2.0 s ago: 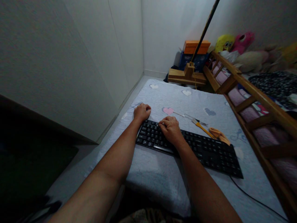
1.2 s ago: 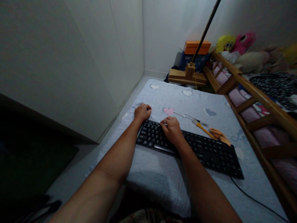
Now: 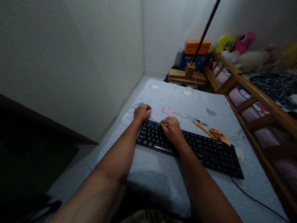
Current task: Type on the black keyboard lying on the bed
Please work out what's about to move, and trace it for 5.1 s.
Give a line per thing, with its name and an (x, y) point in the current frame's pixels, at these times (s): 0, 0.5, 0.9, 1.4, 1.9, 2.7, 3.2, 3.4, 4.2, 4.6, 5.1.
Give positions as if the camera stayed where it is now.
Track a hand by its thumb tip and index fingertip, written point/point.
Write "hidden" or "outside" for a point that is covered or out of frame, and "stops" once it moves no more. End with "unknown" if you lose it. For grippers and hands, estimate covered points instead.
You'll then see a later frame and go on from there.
small thin silvery-white tool: (166, 124) (163, 124) (162, 125) (162, 124) (162, 122) (164, 122) (163, 122) stops
right hand: (161, 123)/(158, 125) (158, 124)/(155, 126) (157, 124)/(154, 125) (157, 123)/(154, 125) (157, 121)/(154, 124) (158, 121)/(154, 123) (158, 120)/(155, 123) (158, 121)/(155, 123) (158, 121)/(155, 123) (158, 120)/(155, 122) (157, 120)/(153, 121)

